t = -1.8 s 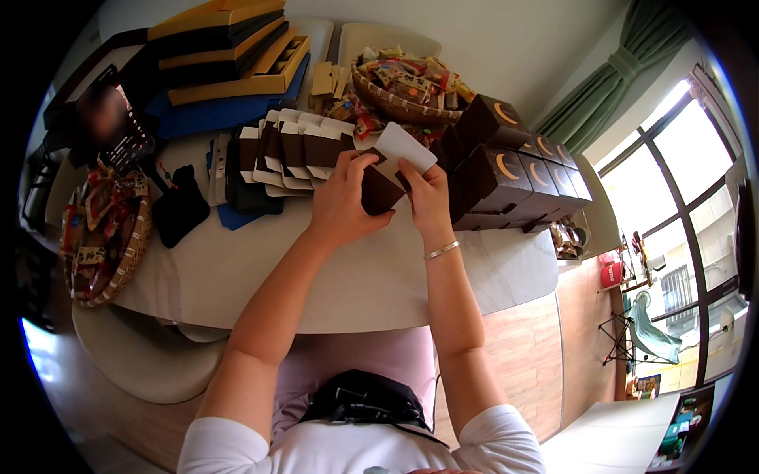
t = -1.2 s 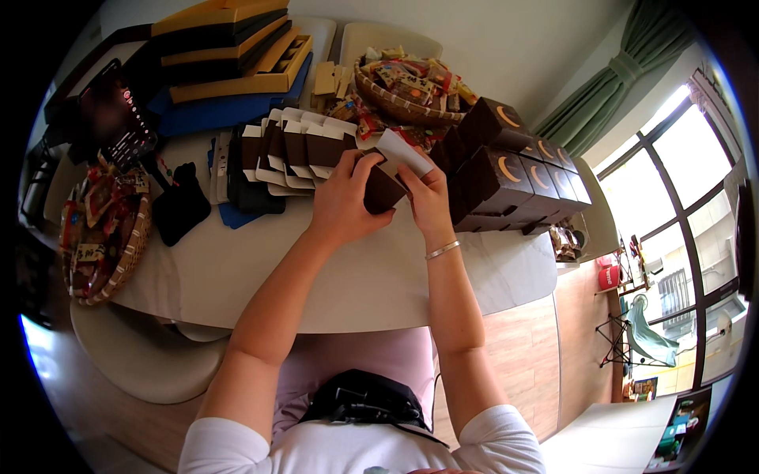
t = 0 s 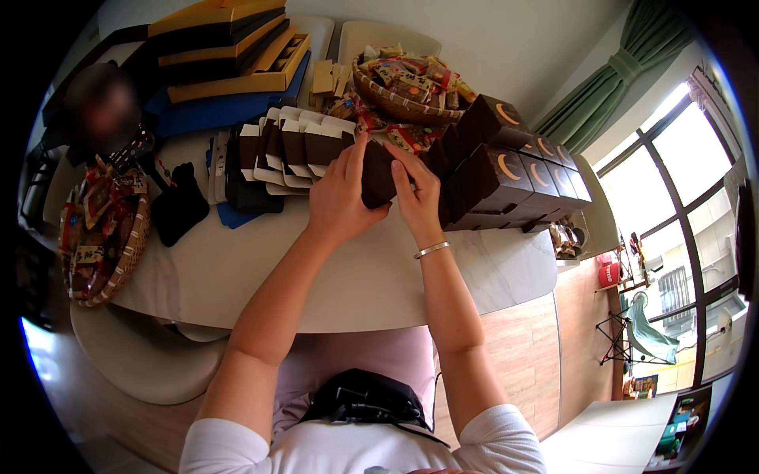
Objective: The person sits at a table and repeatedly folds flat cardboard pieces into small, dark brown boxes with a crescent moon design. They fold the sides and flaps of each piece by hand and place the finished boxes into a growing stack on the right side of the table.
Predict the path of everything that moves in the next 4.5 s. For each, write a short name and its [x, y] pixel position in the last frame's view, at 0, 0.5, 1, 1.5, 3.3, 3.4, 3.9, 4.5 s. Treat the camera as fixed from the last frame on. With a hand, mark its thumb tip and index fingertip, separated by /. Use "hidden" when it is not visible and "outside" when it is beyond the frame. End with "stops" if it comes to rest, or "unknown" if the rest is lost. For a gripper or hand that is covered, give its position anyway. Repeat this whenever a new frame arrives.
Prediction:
dark brown crescent moon box: [378, 174] [374, 177] [393, 167] [382, 155] [374, 176] [374, 175] [371, 171] [368, 170]
left hand: [382, 202]/[365, 134] [381, 194]/[371, 146] [386, 197]/[355, 134] [373, 165]/[355, 136] [387, 206]/[367, 151] [387, 205]/[366, 150] [383, 199]/[366, 142] [381, 194]/[372, 134]
right hand: [389, 164]/[387, 147] [374, 177]/[380, 143] [399, 168]/[414, 138] [396, 168]/[409, 143] [400, 159]/[396, 144] [398, 161]/[394, 143] [397, 158]/[386, 140] [382, 165]/[383, 140]

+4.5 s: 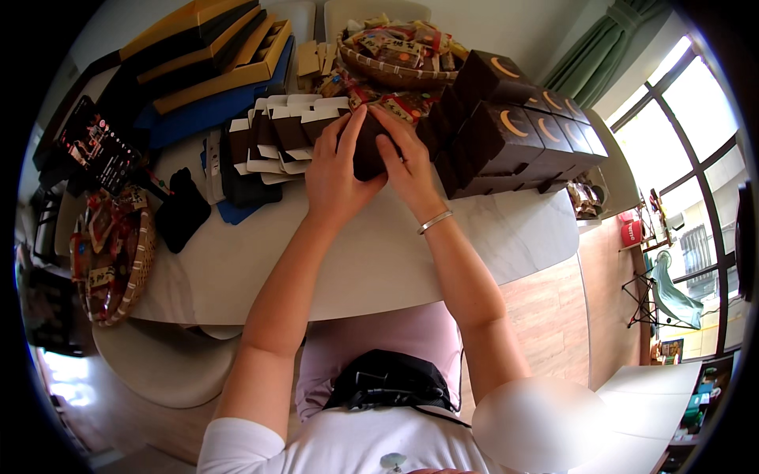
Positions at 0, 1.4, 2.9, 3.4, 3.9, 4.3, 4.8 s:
dark brown crescent moon box: [368, 145] [375, 124] [395, 102] [520, 121] stops
dark brown crescent moon box: [317, 128] [317, 128] [317, 128] [317, 128] [333, 133] [339, 137] [372, 155]
left hand: [382, 168]/[360, 106] [357, 134]/[361, 123] [315, 124]/[339, 100] [513, 152]/[504, 102] [328, 138]/[297, 122] [332, 141]/[323, 131] [329, 138]/[353, 136]
right hand: [378, 137]/[375, 110] [364, 163]/[396, 96] [391, 147]/[440, 105] [506, 136]/[549, 123] [359, 153]/[368, 126] [365, 153]/[375, 130] [393, 123]/[392, 113]

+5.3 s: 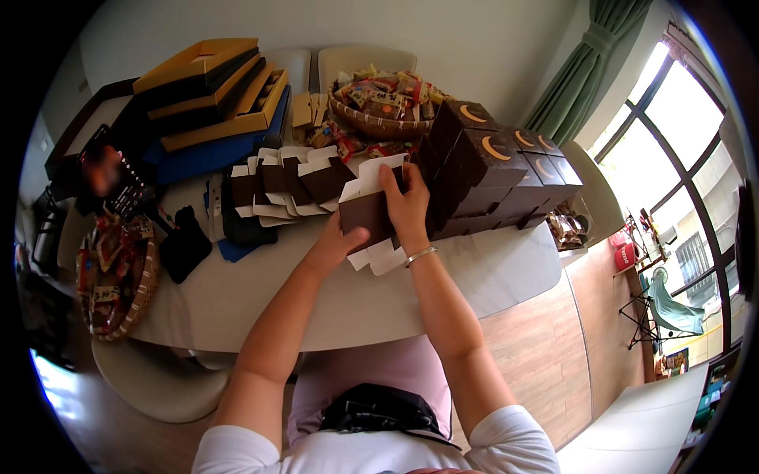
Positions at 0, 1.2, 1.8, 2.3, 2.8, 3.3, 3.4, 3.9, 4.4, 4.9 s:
dark brown crescent moon box: [371, 216] [368, 211] [369, 202] [367, 200] stops
left hand: [370, 227]/[365, 196] [377, 214]/[338, 178] [381, 221]/[348, 175] [372, 222]/[349, 173] [369, 221]/[350, 175] [366, 220]/[343, 162] stops
right hand: [384, 169]/[392, 168] [385, 182]/[380, 179] [385, 176]/[379, 173] [387, 173]/[381, 168] [387, 172]/[374, 162] stops

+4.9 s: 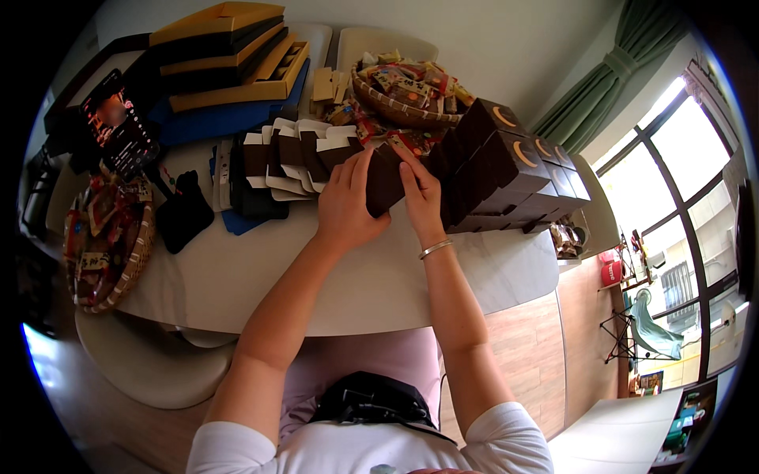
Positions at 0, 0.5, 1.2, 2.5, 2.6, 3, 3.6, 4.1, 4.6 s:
left hand: [381, 209]/[373, 146] [382, 208]/[381, 147] [383, 206]/[381, 159] [382, 180]/[365, 154] [384, 181]/[370, 156] [363, 168]/[364, 166] [392, 204]/[360, 143] [388, 209]/[367, 158] [385, 203]/[364, 160]
right hand: [400, 164]/[395, 146] [388, 173]/[389, 148] [370, 195]/[379, 150] [388, 182]/[395, 152] [396, 176]/[396, 152] [407, 163]/[395, 152] [405, 165]/[399, 162] [399, 166]/[394, 163] [388, 173]/[388, 153]

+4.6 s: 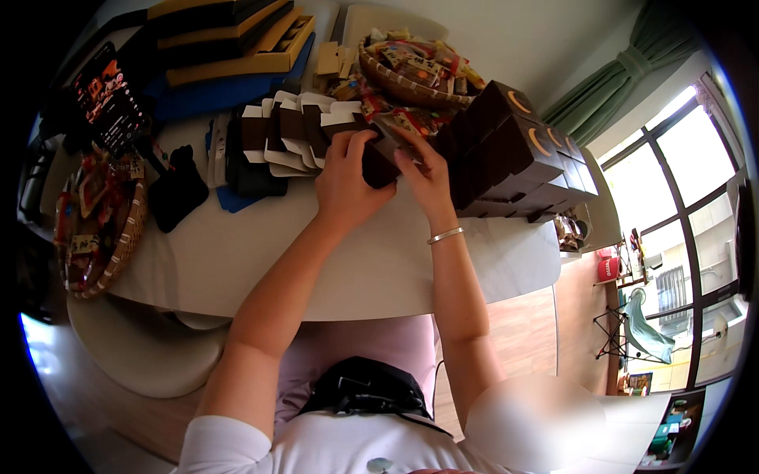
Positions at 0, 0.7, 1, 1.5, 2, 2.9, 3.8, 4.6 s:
dark brown crescent moon box: [382, 156] [385, 155] [388, 154] [387, 156] [387, 157] [380, 153] [369, 135] [575, 114]
left hand: [390, 183]/[370, 136] [384, 178]/[380, 128] [388, 182]/[384, 129] [389, 183]/[383, 128] [393, 181]/[388, 127] [382, 152]/[372, 125] [364, 141]/[354, 118] [553, 105]/[537, 77]
right hand: [395, 151]/[396, 130] [397, 148]/[396, 126] [401, 146]/[402, 125] [399, 146]/[400, 127] [398, 147]/[397, 127] [379, 177]/[400, 121] [368, 176]/[402, 119] [562, 127]/[586, 114]

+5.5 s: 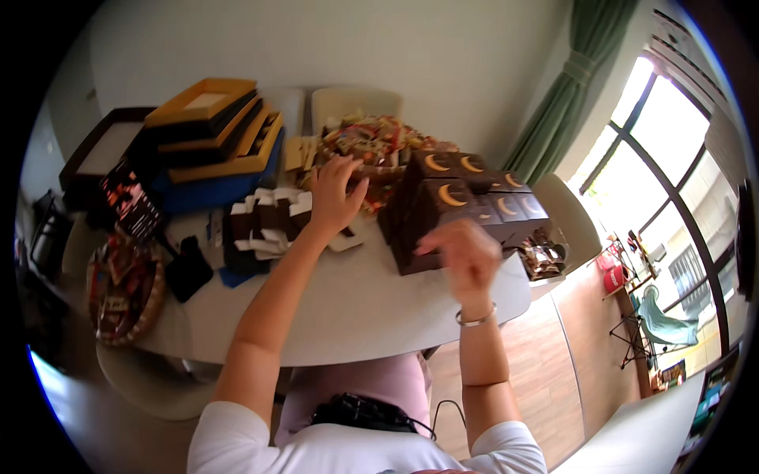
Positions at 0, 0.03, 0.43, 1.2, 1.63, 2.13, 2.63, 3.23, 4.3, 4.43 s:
dark brown crescent moon box: [339, 232] [339, 232] [319, 223] [325, 224] [345, 236] [343, 234] [346, 240] [347, 250] [348, 244] [345, 243]
left hand: [366, 176]/[360, 155] [354, 191]/[347, 170] [321, 240]/[312, 221] [310, 226]/[311, 223] [332, 233]/[339, 219] [350, 248]/[328, 217] [354, 257]/[332, 220] [347, 250]/[336, 225] [354, 267]/[335, 217] [353, 266]/[333, 216]
right hand: [439, 234]/[434, 227] [404, 254]/[401, 247] [333, 246]/[343, 223] [341, 227]/[342, 221] [357, 214]/[366, 201] [380, 214]/[351, 208] [366, 224]/[352, 215] [366, 218]/[357, 217] [358, 225]/[353, 209] [355, 225]/[349, 211]

